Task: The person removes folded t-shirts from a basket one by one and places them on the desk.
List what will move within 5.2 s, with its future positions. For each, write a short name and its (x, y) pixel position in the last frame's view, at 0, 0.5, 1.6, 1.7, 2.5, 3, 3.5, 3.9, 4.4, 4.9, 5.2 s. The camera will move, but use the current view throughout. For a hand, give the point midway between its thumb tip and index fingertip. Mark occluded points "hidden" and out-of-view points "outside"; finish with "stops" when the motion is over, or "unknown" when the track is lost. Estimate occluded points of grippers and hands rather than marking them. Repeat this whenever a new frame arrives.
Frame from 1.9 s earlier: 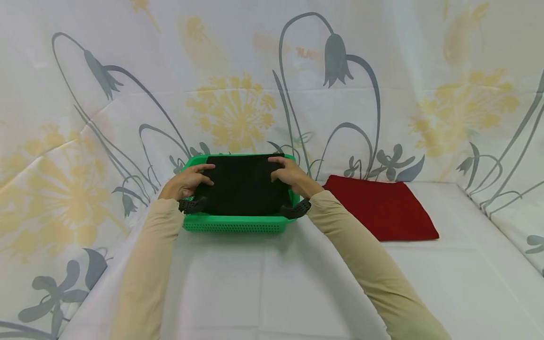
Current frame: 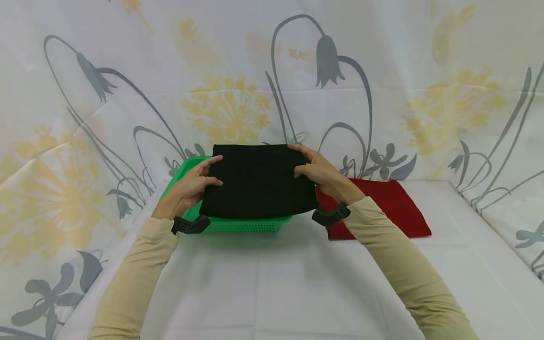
folded black t-shirt: (258, 181) (271, 181) (306, 197) (309, 200) (331, 219) (345, 233) (357, 245) (372, 257) (392, 268) (403, 276) (403, 279)
left hand: (225, 169) (233, 169) (262, 184) (265, 186) (288, 203) (302, 215) (315, 225) (328, 239) (346, 252) (359, 264) (358, 268)
right hand: (293, 160) (309, 161) (346, 178) (350, 181) (375, 202) (388, 217) (397, 229) (414, 239) (433, 248) (443, 255) (441, 257)

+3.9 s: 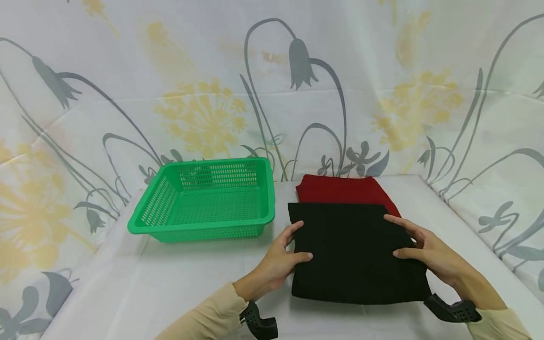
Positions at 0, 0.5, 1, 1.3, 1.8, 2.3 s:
folded black t-shirt: (351, 252) (370, 261) (381, 268) (381, 271) stops
left hand: (309, 237) (327, 249) (340, 260) (339, 263) (335, 267) (329, 262)
right hand: (389, 232) (407, 239) (416, 244) (414, 246) stops

